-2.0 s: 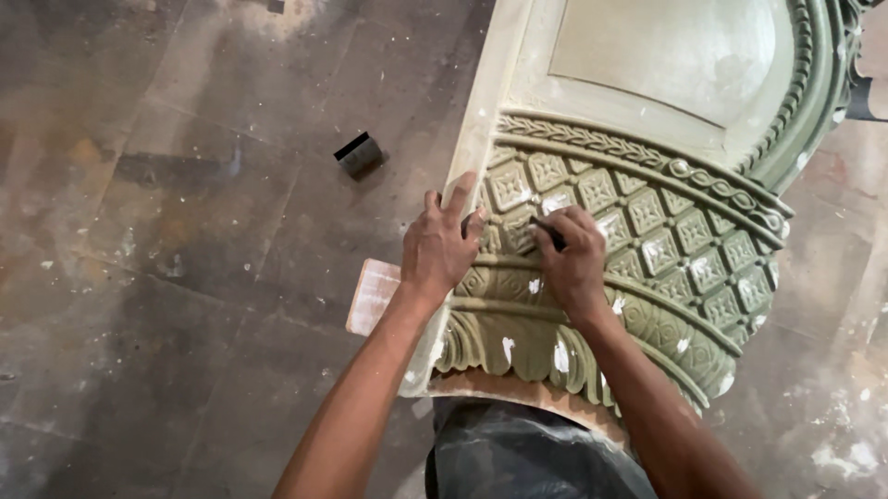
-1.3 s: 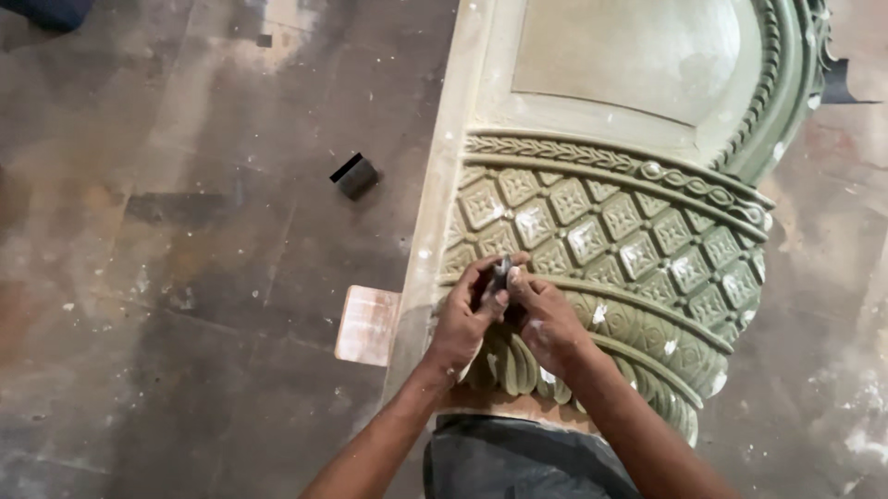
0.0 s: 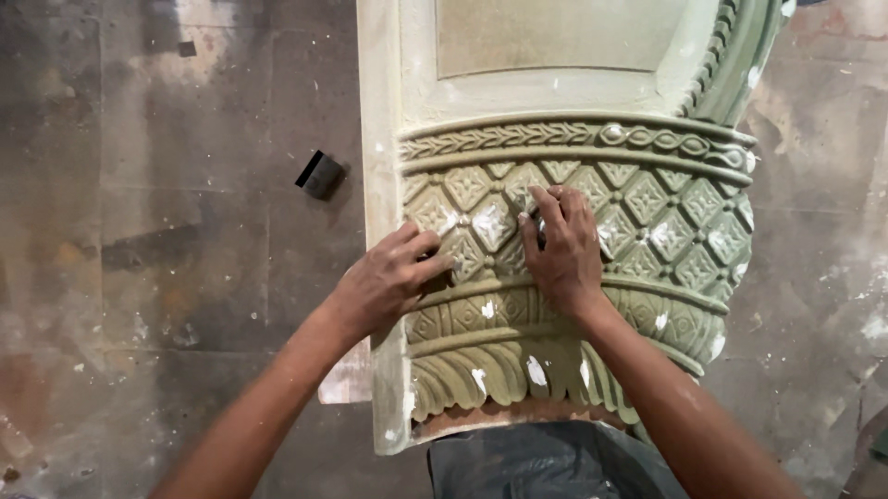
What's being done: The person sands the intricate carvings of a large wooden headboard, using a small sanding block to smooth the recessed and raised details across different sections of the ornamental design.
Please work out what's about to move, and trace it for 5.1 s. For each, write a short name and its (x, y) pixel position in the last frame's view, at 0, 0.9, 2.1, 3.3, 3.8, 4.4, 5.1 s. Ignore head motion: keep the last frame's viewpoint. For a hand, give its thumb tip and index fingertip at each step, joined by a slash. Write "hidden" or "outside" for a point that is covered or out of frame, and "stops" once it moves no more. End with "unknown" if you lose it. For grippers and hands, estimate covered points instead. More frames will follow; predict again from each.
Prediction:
small folded dark sandpaper: (538, 226) (539, 224) (546, 234) (480, 287) (477, 277) (475, 272) (464, 265)
folded black sandpaper piece: (434, 272) (421, 255) (427, 282) (404, 296) stops
left hand: (431, 279)/(448, 257) (427, 275)/(433, 258) (440, 290)/(435, 276) (428, 306)/(427, 287) stops
right hand: (525, 217)/(535, 188) (525, 220)/(532, 190) (521, 229)/(523, 203) (467, 283)/(468, 273) (469, 275)/(467, 264) (464, 267)/(465, 258) (460, 262)/(457, 249)

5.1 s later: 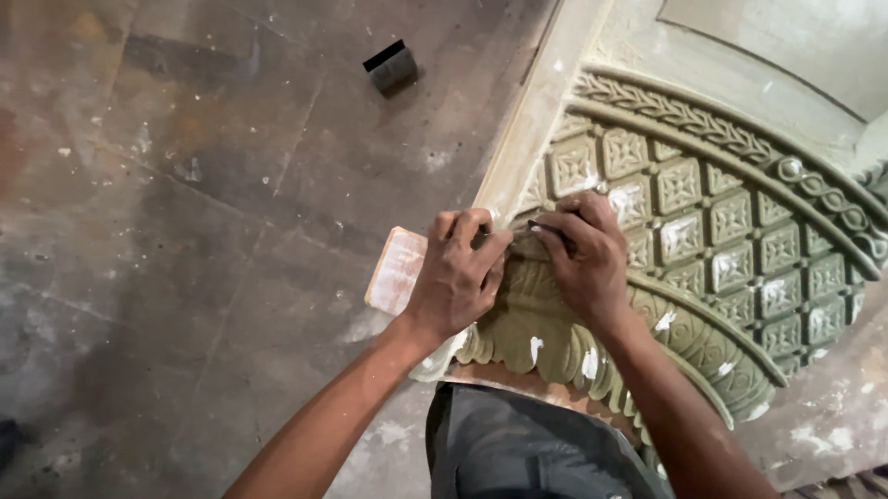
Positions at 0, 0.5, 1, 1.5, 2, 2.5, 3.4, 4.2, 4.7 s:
small folded dark sandpaper: (551, 233) (551, 229) (533, 229) (564, 247) (553, 247) (572, 242) (554, 248) (540, 241) (536, 241)
folded black sandpaper piece: (481, 240) (477, 238) (486, 259) (485, 257) (488, 257) (487, 258) (487, 255) hidden hidden
left hand: (499, 259)/(509, 236) (497, 257)/(505, 235) (494, 259)/(496, 229) (495, 251)/(497, 233) (495, 251)/(498, 233) (495, 248)/(498, 233) (497, 248)/(501, 231) (493, 247)/(499, 232) (496, 239)/(498, 224)
right hand: (546, 228)/(552, 213) (540, 232)/(539, 218) (536, 238)/(532, 227) (552, 244)/(558, 230) (546, 245)/(549, 235) (559, 228)/(564, 228) (544, 240)/(553, 238) (535, 243)/(535, 231) (534, 236)/(537, 230)

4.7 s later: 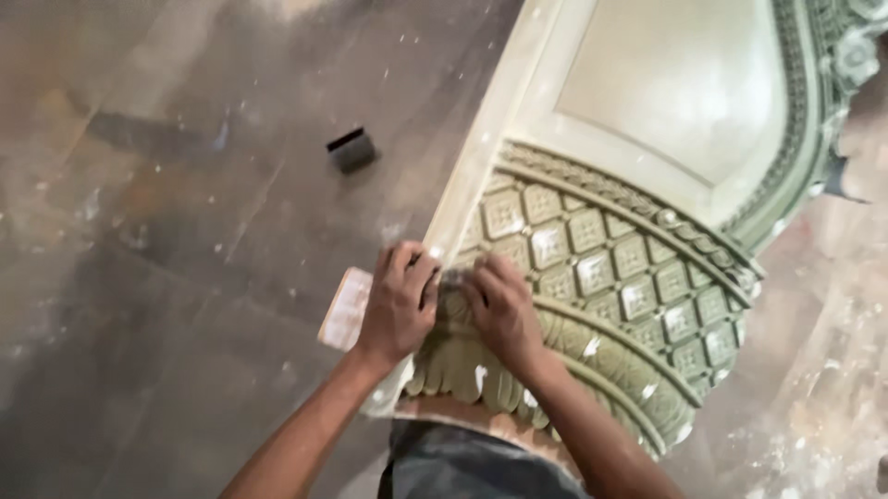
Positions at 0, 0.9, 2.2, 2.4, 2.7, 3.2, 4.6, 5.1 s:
small folded dark sandpaper: (469, 281) (553, 283) (626, 313) (653, 328) (647, 334) (648, 347) (659, 338) (652, 331)
left hand: (434, 280)/(435, 265) (561, 273)/(555, 269) (607, 349)/(614, 347) (528, 290)/(538, 276) (523, 278)/(540, 245) (531, 282)/(544, 248) (644, 338)/(636, 322) (629, 327)/(613, 302)
right hand: (467, 277)/(469, 271) (544, 275)/(549, 267) (615, 302)/(626, 297) (645, 320)/(656, 316) (642, 326)/(652, 319) (643, 341)/(656, 330) (641, 343)/(654, 325) (647, 338)/(647, 325)

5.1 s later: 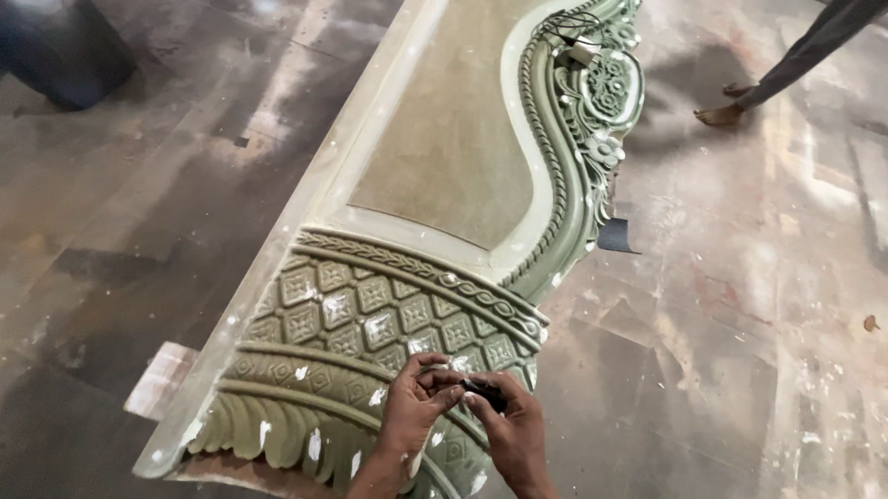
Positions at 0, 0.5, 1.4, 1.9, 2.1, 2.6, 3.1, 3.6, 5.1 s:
small folded dark sandpaper: (480, 391) (461, 375) (356, 264) (353, 253) (361, 253) (359, 251) (350, 254) (352, 251) (358, 257)
folded black sandpaper piece: hidden hidden (321, 273) (314, 261) (311, 258) (303, 260) (300, 267) stops
left hand: (460, 389)/(448, 365) (439, 370)/(428, 356) (315, 293)/(327, 275) (312, 284)/(320, 264) (315, 270)/(319, 257) (312, 262)/(311, 253) (310, 263)/(311, 249) stops
right hand: (469, 398)/(472, 384) (449, 380)/(451, 369) (350, 264)/(350, 254) (346, 255)/(345, 245) (353, 257)/(351, 248) (347, 255)/(346, 245) (350, 265)/(346, 257) (350, 264)/(342, 255) (357, 260)/(348, 258)

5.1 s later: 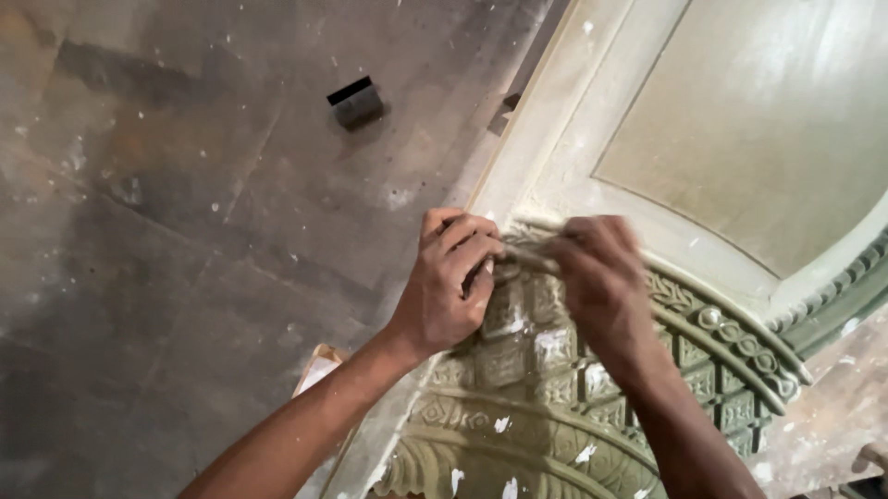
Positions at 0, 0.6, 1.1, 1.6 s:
small folded dark sandpaper: (558, 249) (585, 253) (590, 257) (577, 269)
right hand: (553, 250)/(541, 247) (564, 247)/(566, 233) (563, 249)/(566, 236) (553, 251)/(561, 240)

